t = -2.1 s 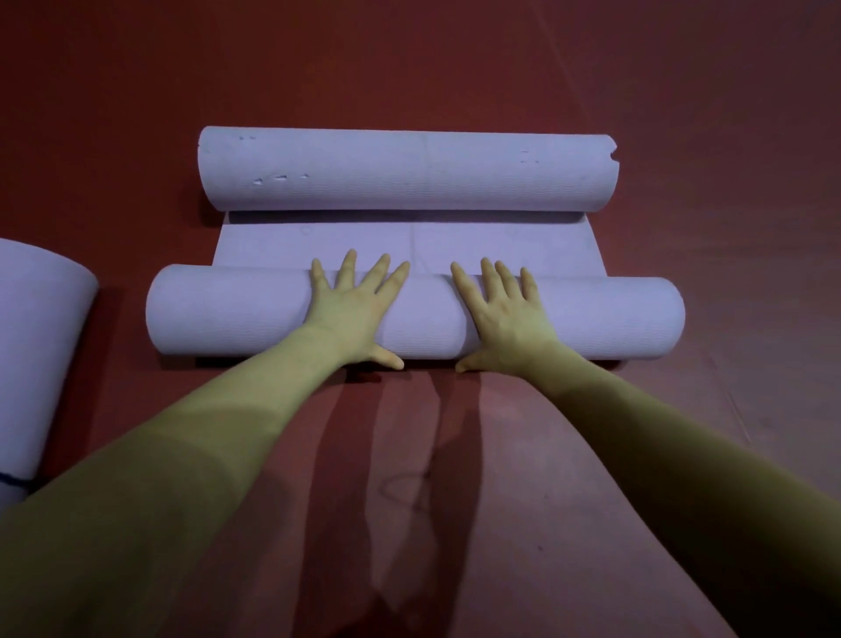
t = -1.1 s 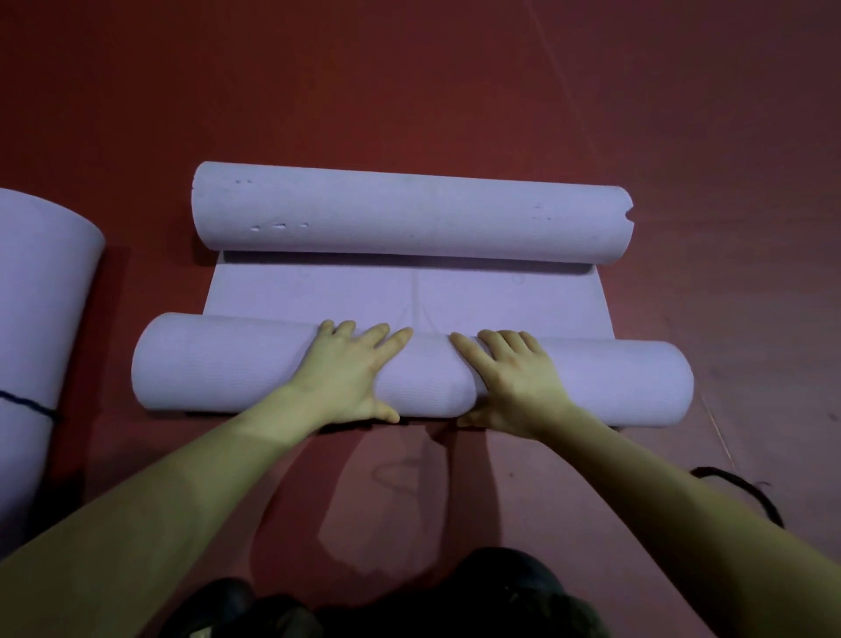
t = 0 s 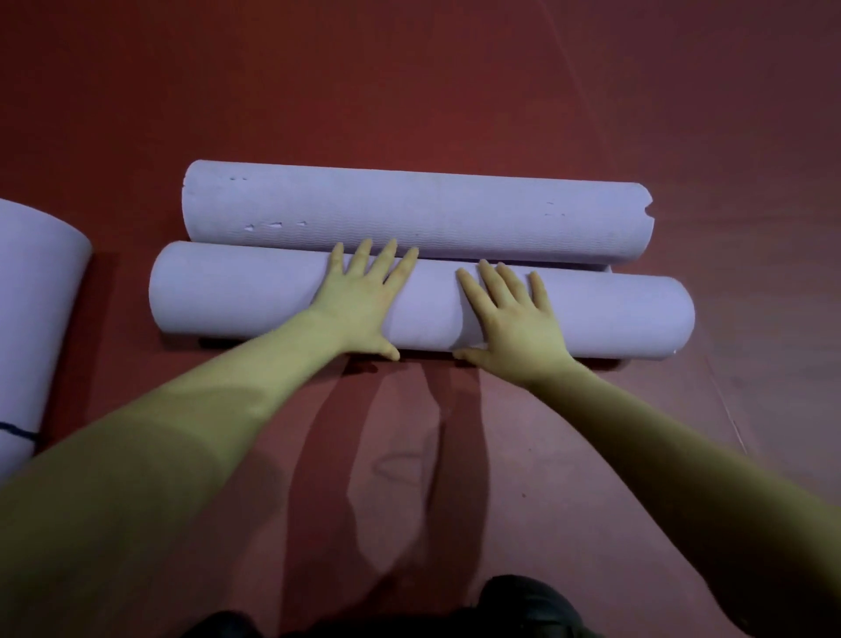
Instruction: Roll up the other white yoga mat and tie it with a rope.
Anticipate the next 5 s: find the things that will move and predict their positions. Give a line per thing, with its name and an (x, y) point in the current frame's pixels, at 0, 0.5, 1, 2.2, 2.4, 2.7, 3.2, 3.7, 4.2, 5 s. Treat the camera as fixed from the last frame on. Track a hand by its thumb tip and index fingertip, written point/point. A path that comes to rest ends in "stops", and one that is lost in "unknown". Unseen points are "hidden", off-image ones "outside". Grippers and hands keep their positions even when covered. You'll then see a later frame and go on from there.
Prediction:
pale lavender yoga mat: (423, 297) (425, 290) (428, 374) (426, 291) (427, 282) (427, 274) (427, 268) (430, 330) (431, 370) (430, 310)
left hand: (402, 350)/(412, 242) (395, 337)/(410, 239) (378, 460)/(386, 351) (415, 265)/(391, 223) (417, 278)/(398, 229) (418, 260)/(404, 216) (406, 314)/(419, 218) (400, 396)/(417, 299) (421, 365)/(404, 303) (415, 254)/(397, 217)
right hand: (461, 357)/(468, 273) (479, 361)/(473, 272) (479, 434)/(481, 347) (462, 267)/(476, 233) (463, 247)/(480, 212) (454, 287)/(478, 252) (472, 337)/(482, 245) (486, 403)/(497, 313) (475, 443)/(494, 341) (466, 288)/(478, 251)

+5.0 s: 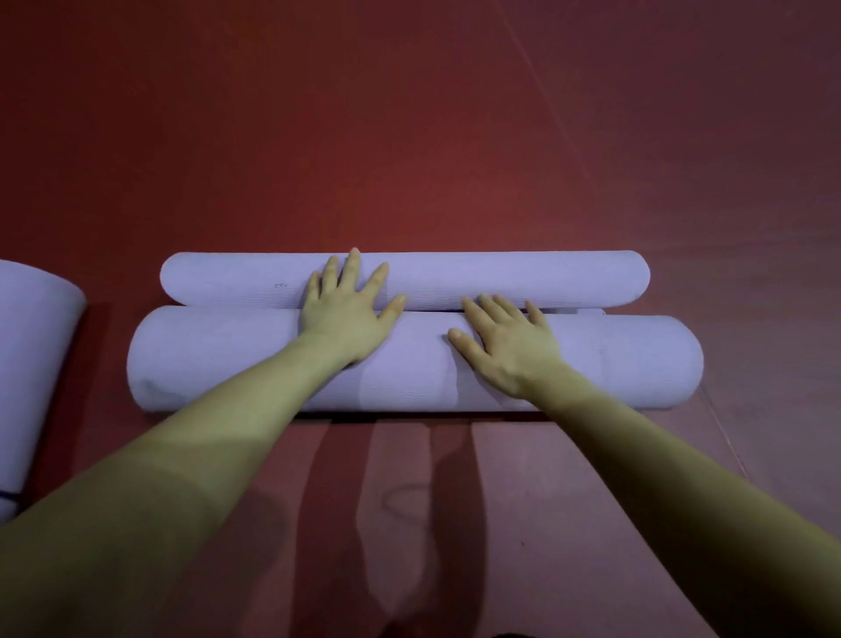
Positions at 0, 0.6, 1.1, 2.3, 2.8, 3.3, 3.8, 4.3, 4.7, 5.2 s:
pale lavender yoga mat: (418, 353) (416, 325) (417, 303) (430, 397) (433, 349) (433, 335) (414, 422) (393, 419) (424, 415) (438, 416)
black rope loop: outside outside outside outside outside outside outside outside outside (833, 622)
left hand: (402, 298)/(383, 261) (411, 295)/(397, 254) (404, 354)/(409, 252) (405, 449)/(428, 337) (427, 389)/(428, 302) (412, 379)/(445, 282) (397, 474)/(436, 362) (514, 455)/(520, 370) (603, 457)/(617, 368) (579, 482)/(630, 375)
right hand: (451, 331)/(465, 292) (451, 339)/(475, 295) (462, 357)/(461, 251) (482, 455)/(481, 358) (495, 412)/(516, 330) (520, 415)/(518, 309) (512, 507)/(514, 385) (589, 467)/(599, 410) (698, 535)/(722, 508) (691, 553)/(698, 553)

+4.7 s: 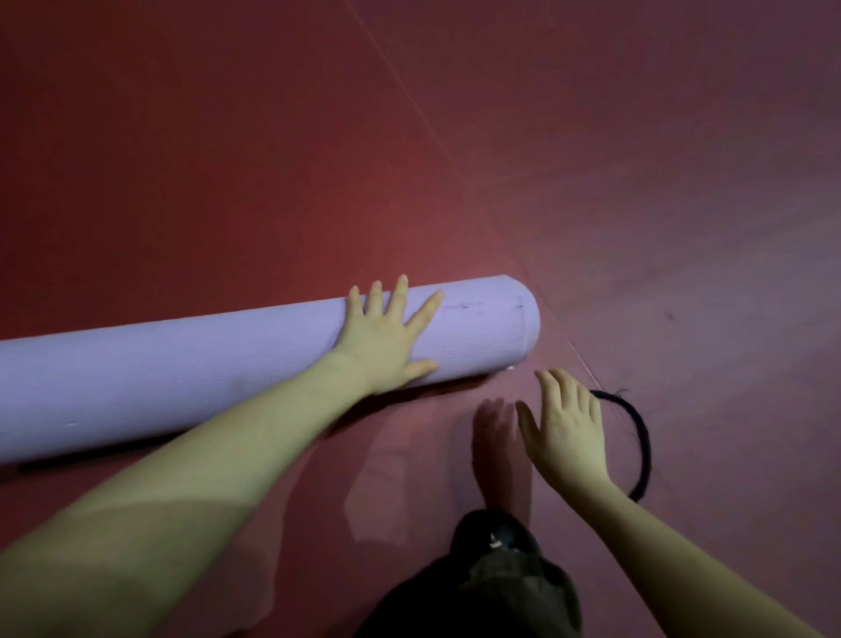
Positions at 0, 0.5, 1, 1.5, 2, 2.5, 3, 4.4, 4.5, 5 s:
pale lavender yoga mat: (269, 362) (273, 361) (260, 314) (99, 118) hidden hidden hidden hidden hidden hidden
black rope loop: (636, 434) (596, 431) (568, 344) (422, 71) hidden hidden hidden hidden hidden hidden
left hand: (439, 359)/(435, 282) (431, 388)/(447, 285) (414, 332)/(416, 212) unknown
right hand: (523, 402)/(544, 377) (540, 423)/(546, 422) (522, 322)/(506, 315) outside unknown

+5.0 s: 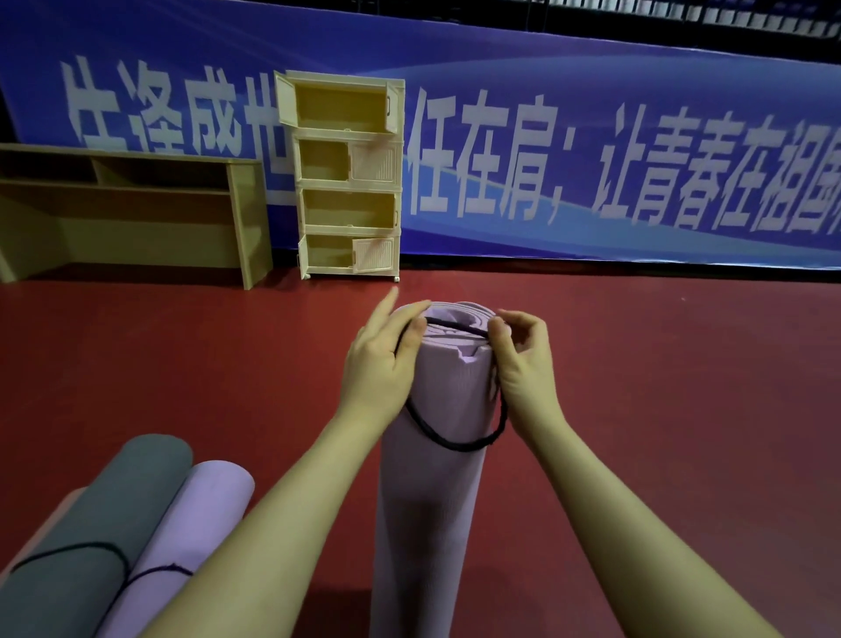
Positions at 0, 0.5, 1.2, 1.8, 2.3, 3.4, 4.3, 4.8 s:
pale lavender yoga mat: (431, 474) (430, 477) (430, 477) (430, 477) (430, 477) (426, 466) (451, 458) (430, 562)
black rope loop: (455, 389) (444, 370) (443, 381) (436, 412) (428, 485) (425, 467) (451, 463) (461, 569)
left hand: (419, 318)/(425, 304) (389, 304)/(401, 296) (371, 295)/(382, 312) (350, 364)/(359, 368) (353, 426)/(361, 434) (354, 431)/(391, 435) (453, 499)/(432, 414) (450, 604)/(455, 520)
right hand: (487, 322)/(501, 313) (494, 342)/(497, 342) (514, 316)/(514, 321) (508, 381)/(514, 384) (501, 446)/(506, 449) (509, 442)/(463, 446) (475, 455)/(480, 423) (483, 576)/(488, 550)

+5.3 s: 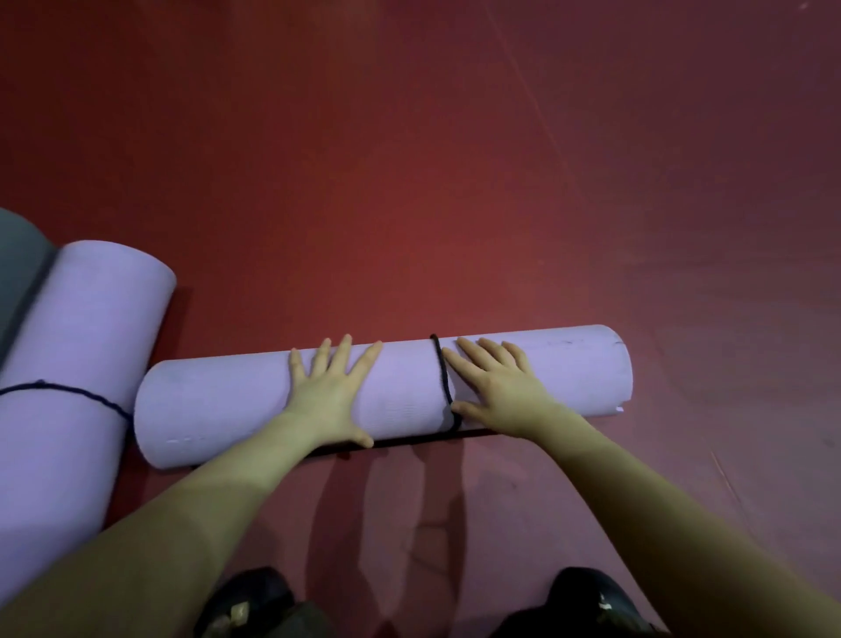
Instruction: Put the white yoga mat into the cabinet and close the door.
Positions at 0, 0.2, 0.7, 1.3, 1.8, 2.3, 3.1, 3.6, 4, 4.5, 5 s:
pale lavender yoga mat: (392, 391) (392, 387) (398, 381) (402, 248) outside hidden hidden outside outside outside outside
black rope loop: (445, 381) (445, 379) (445, 374) (443, 249) outside hidden hidden outside outside outside outside
left hand: (373, 440)/(375, 336) (372, 440)/(377, 328) (373, 425)/(383, 327) (371, 287)/(390, 199) outside unknown
right hand: (449, 399)/(446, 343) (449, 420)/(435, 333) (463, 415)/(443, 321) (468, 306)/(460, 218) (492, 6)/outside unknown

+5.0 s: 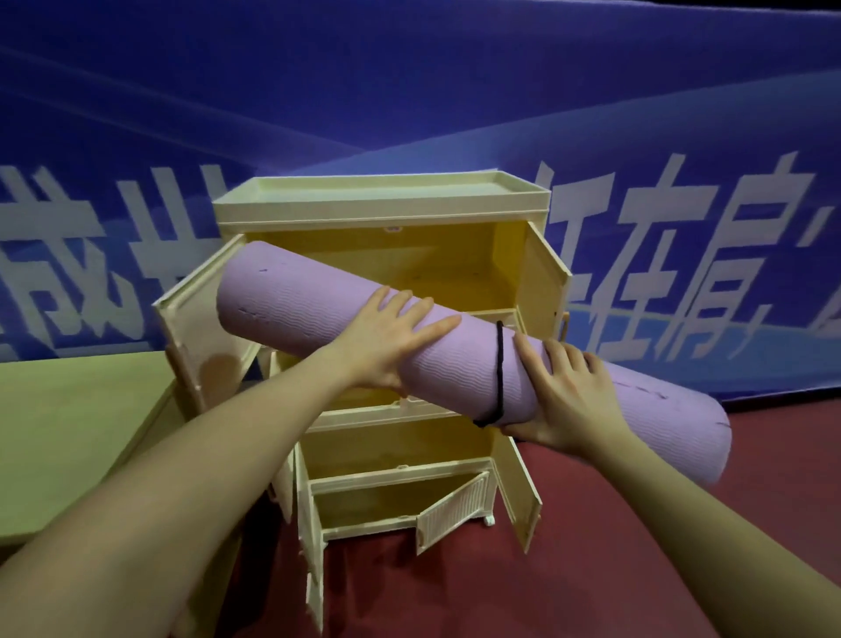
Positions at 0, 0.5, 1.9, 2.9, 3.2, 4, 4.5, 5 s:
pale lavender yoga mat: (463, 363) (523, 366) (388, 306) (388, 281) (374, 274) (380, 287) (382, 286) (387, 282)
black rope loop: (501, 375) (550, 372) (402, 308) (403, 276) (404, 266) (407, 278) (409, 279) (406, 271)
left hand: (410, 390)/(455, 312) (468, 389)/(511, 324) (357, 333)/(383, 280) (386, 309)/(388, 261) (395, 286)/(386, 267) (384, 291)/(365, 292) (379, 294)/(366, 286) (326, 311)/(312, 285)
right hand: (504, 433)/(525, 341) (549, 413)/(577, 354) (412, 347)/(429, 295) (455, 323)/(451, 269) (451, 307)/(449, 266) (438, 299)/(445, 280) (439, 301)/(444, 281) (380, 305)/(378, 282)

